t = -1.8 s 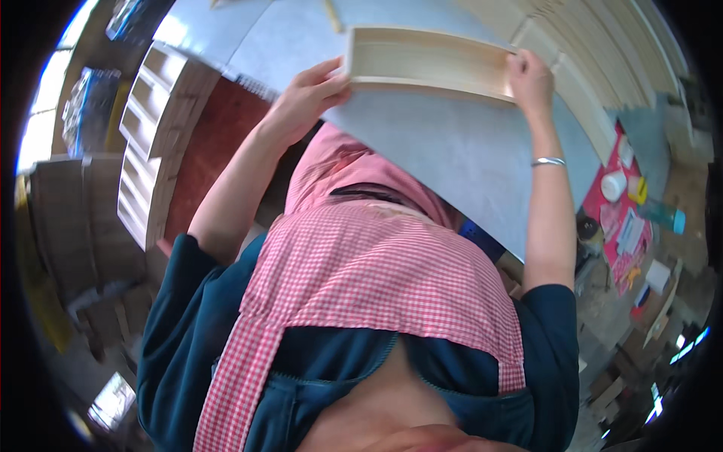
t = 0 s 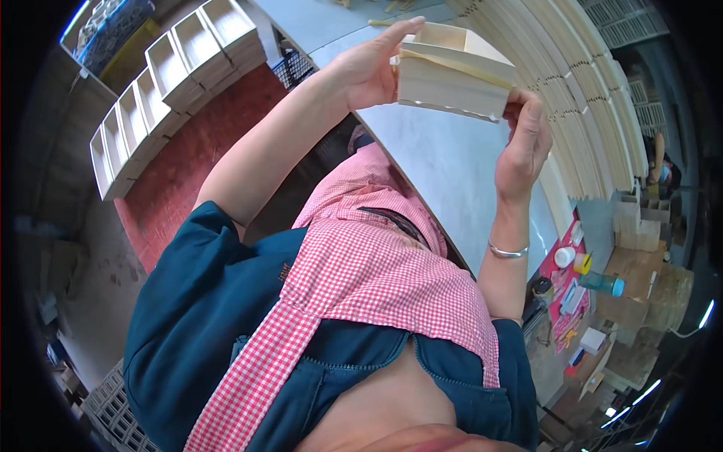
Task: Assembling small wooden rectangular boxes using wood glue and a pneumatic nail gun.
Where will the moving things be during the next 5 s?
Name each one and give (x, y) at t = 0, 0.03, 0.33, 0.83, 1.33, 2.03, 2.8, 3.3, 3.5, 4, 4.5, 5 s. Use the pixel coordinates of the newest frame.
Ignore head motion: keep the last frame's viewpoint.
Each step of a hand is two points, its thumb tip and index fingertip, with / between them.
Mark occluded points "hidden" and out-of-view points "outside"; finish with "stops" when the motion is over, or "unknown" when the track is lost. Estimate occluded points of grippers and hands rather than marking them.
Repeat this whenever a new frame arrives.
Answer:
assembled wooden box: (454, 75) (454, 76) (451, 78) (335, 25) (125, 97) (133, 85) (152, 84) stops
folding wooden frame strip: (544, 175) (544, 175) (544, 175) (544, 175) (544, 175) (544, 175) (544, 175) (544, 175) (521, 108) (563, 122) (532, 160) (494, 159)
tan rubber band: (401, 39) (401, 39) (401, 39) (401, 39) (401, 39) (401, 39) (401, 39) (401, 39) (390, 48) hidden hidden hidden
left hand: (418, 24)/(418, 43) (420, 24)/(421, 45) (413, 42)/(439, 68) (306, 34)/(323, 34) (125, 119)/(125, 120) (140, 95)/(135, 103) (127, 112)/(123, 122) (307, 44)/(309, 16) (388, 41)/(391, 15) (417, 1)/outside (411, 74)/(423, 73) (419, 87)/(430, 82)
right hand: (528, 102)/(495, 102) (534, 107)/(500, 105) (519, 126)/(486, 102) (463, 123)/(446, 102) (449, 138)/(434, 134) (427, 129)/(415, 129) (454, 152)/(458, 144) (539, 217)/(546, 210) (536, 218)/(544, 210) (549, 228)/(554, 223) (534, 229)/(543, 217) (493, 204)/(494, 195)

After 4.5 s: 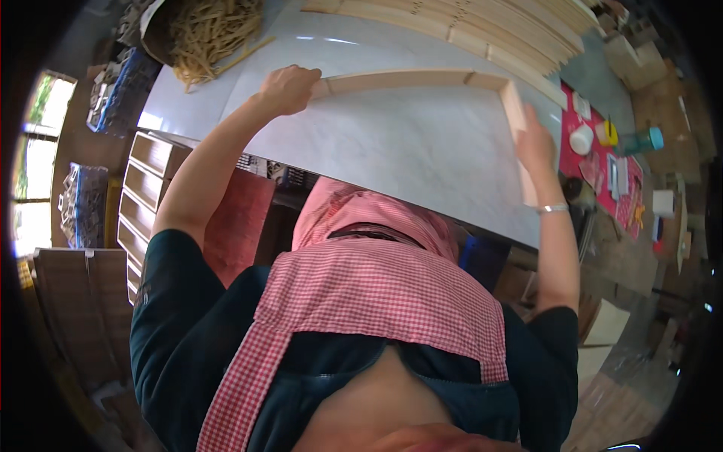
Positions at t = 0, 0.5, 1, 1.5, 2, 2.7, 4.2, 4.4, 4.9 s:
folding wooden frame strip: (435, 78) (405, 101) (386, 117) (385, 120) (381, 119) (354, 109) (365, 118) (368, 116) (387, 117)
tan rubber band: hidden hidden hidden hidden hidden (310, 118) (331, 91) (323, 86) (402, 132)
left hand: (299, 87)/(310, 76) (311, 93)/(320, 79) (316, 103)/(319, 90) (332, 107)/(324, 92) (327, 153)/(322, 97) (336, 156)/(326, 97) (332, 157)/(321, 94) (334, 154)/(324, 97) (325, 152)/(314, 97)
right hand: (527, 132)/(528, 113) (457, 141)/(452, 132) (393, 153)/(402, 147) (383, 148)/(396, 141) (381, 147)/(386, 137) (340, 153)/(318, 144) (321, 102)/(330, 103) (328, 109)/(345, 107) (437, 162)/(432, 158)

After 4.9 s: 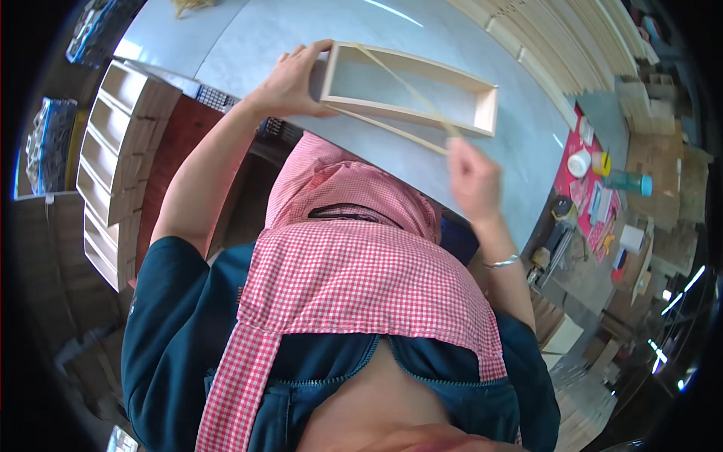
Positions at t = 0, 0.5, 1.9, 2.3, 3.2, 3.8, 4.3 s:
folding wooden frame strip: (409, 89) (410, 94) (444, 108) (451, 111) (443, 102) stops
tan rubber band: (424, 111) (402, 124) (426, 132) (427, 133) hidden hidden hidden
white glue bottle with red nozzle: (578, 163) (578, 163) (578, 163) (578, 163) (587, 161) (539, 119) (542, 119)
pink rag: (581, 191) (581, 191) (581, 191) (581, 191) (581, 191) (572, 188) (584, 162)
left hand: (329, 109)/(333, 45) (321, 114)/(327, 47) (382, 40)/(374, 51) (379, 38)/(371, 49) (521, 121)/(518, 100) (527, 129)/(534, 101) (531, 121)/(547, 102)
right hand: (452, 153)/(448, 148) (484, 136)/(488, 102) (515, 120)/(508, 128) (514, 117)/(508, 125) (579, 159)/(579, 167) (577, 174)/(579, 175) (600, 152)/(598, 149)

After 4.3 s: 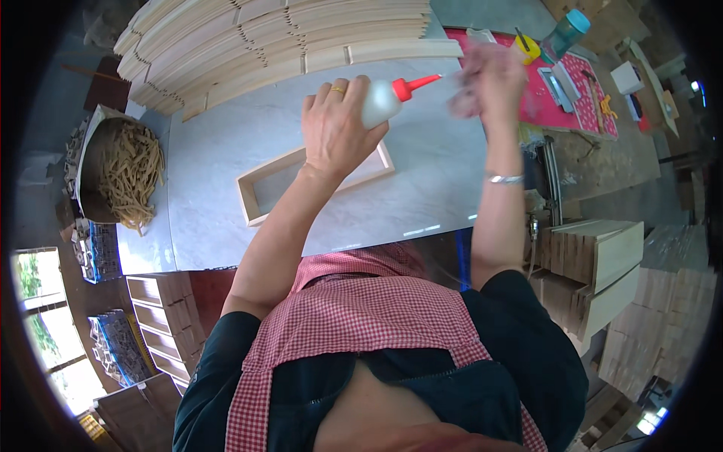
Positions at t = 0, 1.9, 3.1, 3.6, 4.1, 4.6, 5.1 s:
white glue bottle with red nozzle: (380, 103) (284, 171) (319, 128) (379, 126) (439, 128) (444, 173) (284, 183)
pink rag: (474, 81) (518, 94) stops
right hand: (482, 53)/(482, 51) (285, 168)/(296, 137) (319, 122)/(339, 97) unknown

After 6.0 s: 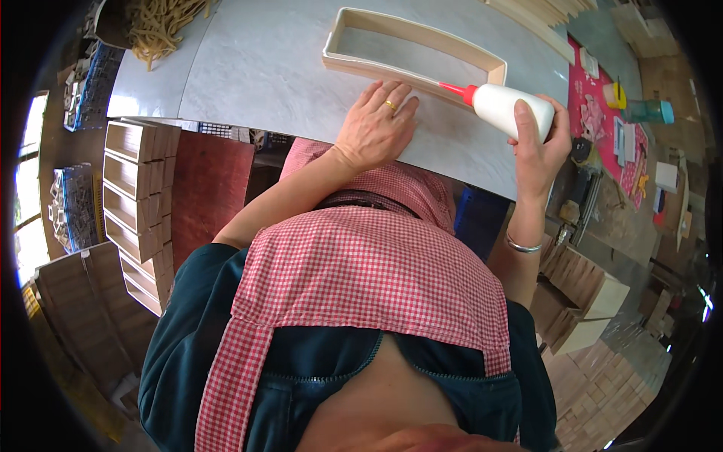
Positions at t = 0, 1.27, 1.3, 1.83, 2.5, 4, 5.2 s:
white glue bottle with red nozzle: (508, 111) (586, 87) stops
thin wooden panel: hidden hidden hidden (577, 327) (619, 336) (410, 47) (404, 52)
left hand: (412, 122)/(416, 100) (399, 132)/(410, 109) (396, 131)/(407, 108) (392, 118)/(401, 95) (397, 123)/(407, 97) (328, 65)/(322, 57) (321, 60)/(317, 53)
right hand: (519, 105)/(533, 100) (582, 91)/(589, 105) (581, 86)/(588, 100) (618, 296)/(612, 311) (625, 317)/(620, 332) (466, 82)/(452, 34) (471, 73)/(482, 52)

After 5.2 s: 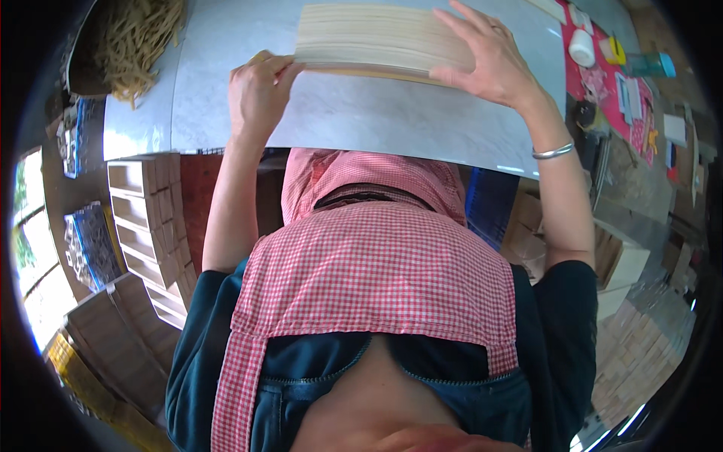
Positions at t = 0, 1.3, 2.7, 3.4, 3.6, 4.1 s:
thin wooden panel: (382, 40) (385, 57) (375, 59) stops
left hand: (297, 64)/(292, 58) (279, 111)/(268, 107) (437, 94)/(433, 67) (433, 93)/(429, 67) (434, 91)/(428, 65) (439, 91)/(430, 64)
right hand: (456, 52)/(464, 26) (486, 96)/(489, 99) (472, 47)/(474, 49) (453, 44)/(456, 45) (468, 73)/(468, 75) (475, 99)/(475, 96)

